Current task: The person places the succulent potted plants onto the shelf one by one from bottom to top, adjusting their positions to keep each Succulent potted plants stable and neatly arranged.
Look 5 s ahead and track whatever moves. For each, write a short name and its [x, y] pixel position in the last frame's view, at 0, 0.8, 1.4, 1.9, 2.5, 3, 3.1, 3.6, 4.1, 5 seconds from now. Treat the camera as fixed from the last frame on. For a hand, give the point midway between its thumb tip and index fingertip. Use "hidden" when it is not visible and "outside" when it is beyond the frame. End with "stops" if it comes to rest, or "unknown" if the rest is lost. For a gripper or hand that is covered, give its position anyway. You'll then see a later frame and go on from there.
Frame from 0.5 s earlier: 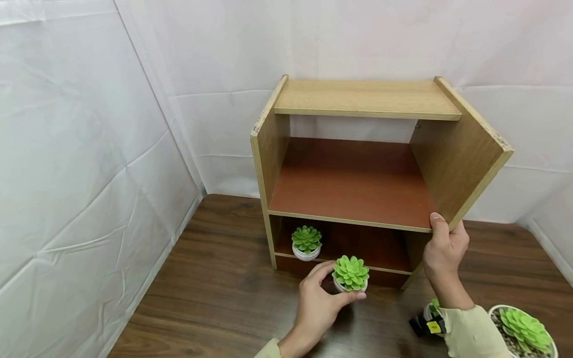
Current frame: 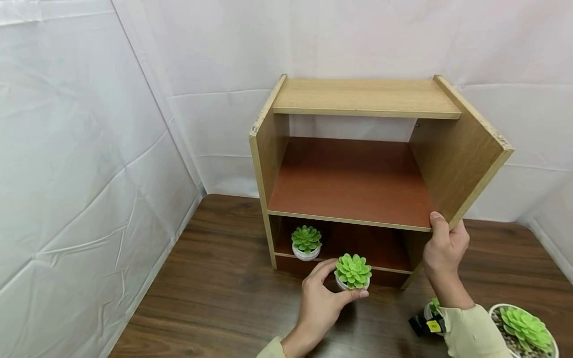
small succulent in white pot: [353, 273] [357, 271] [361, 268] [364, 266] [365, 262] [369, 260] [369, 258] [371, 254] [372, 250] [375, 249]
left hand: [357, 270] [362, 267] [366, 265] [367, 262] [369, 260] [373, 257] [373, 256] [374, 253] [374, 248] [374, 247]

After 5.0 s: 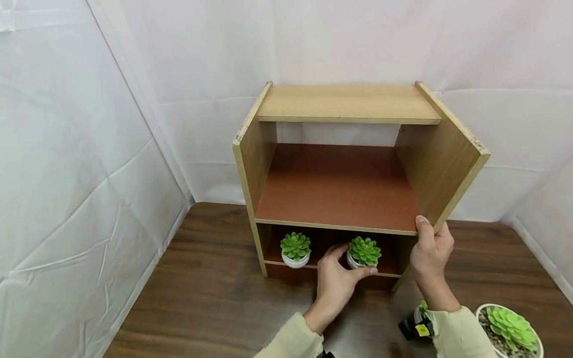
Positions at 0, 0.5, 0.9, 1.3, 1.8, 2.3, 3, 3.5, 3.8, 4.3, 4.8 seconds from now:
left hand: [363, 251] [364, 252] [364, 251] [364, 251] [361, 247] [357, 251] [355, 261] [357, 270] [357, 272] [356, 274] [350, 276]

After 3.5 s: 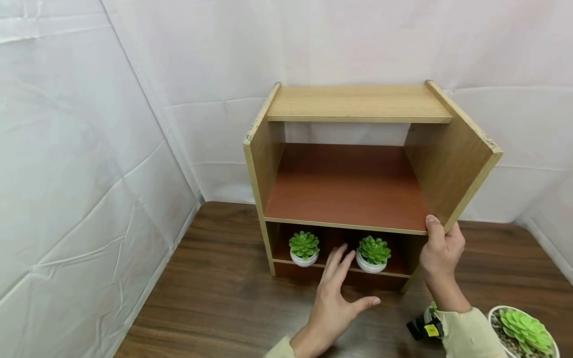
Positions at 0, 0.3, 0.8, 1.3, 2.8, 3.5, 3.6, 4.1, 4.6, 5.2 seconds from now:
left hand: [366, 269] [366, 271] [365, 273] [359, 275] [311, 265] [288, 252] [285, 249] [273, 234] [271, 217] [269, 197]

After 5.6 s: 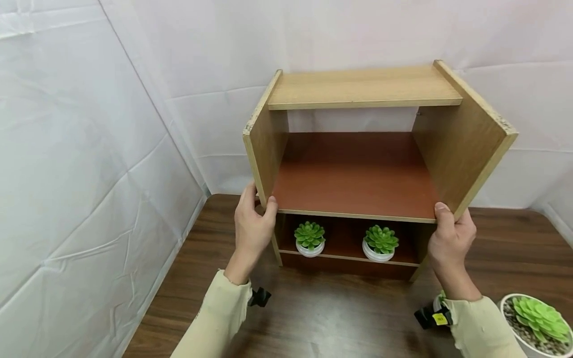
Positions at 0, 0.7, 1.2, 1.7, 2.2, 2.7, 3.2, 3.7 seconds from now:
right hand: [434, 203] [434, 203] [435, 202] [438, 202] [478, 217] [477, 232] [496, 249] [515, 264]

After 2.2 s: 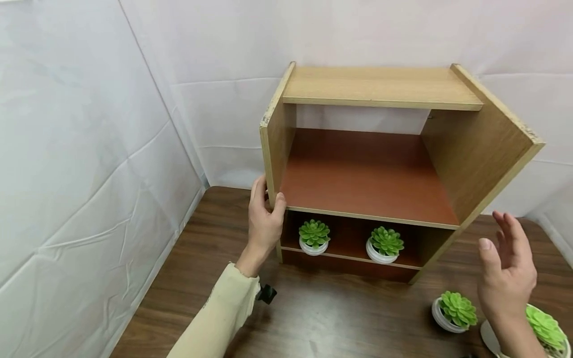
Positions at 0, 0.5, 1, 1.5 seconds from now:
right hand: [486, 223] [484, 239] [500, 255] [517, 271]

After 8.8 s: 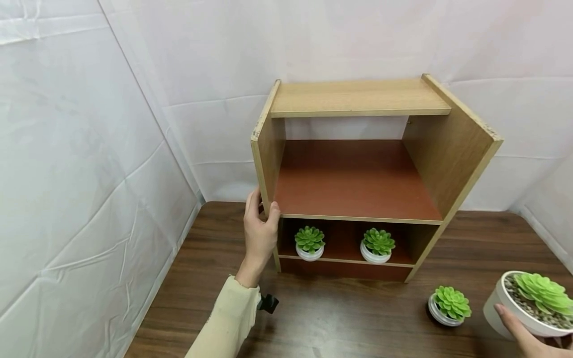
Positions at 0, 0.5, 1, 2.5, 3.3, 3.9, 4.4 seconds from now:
large succulent in white pot with pebbles: hidden [526, 300] hidden [471, 287] [458, 283] [447, 275] [438, 267]

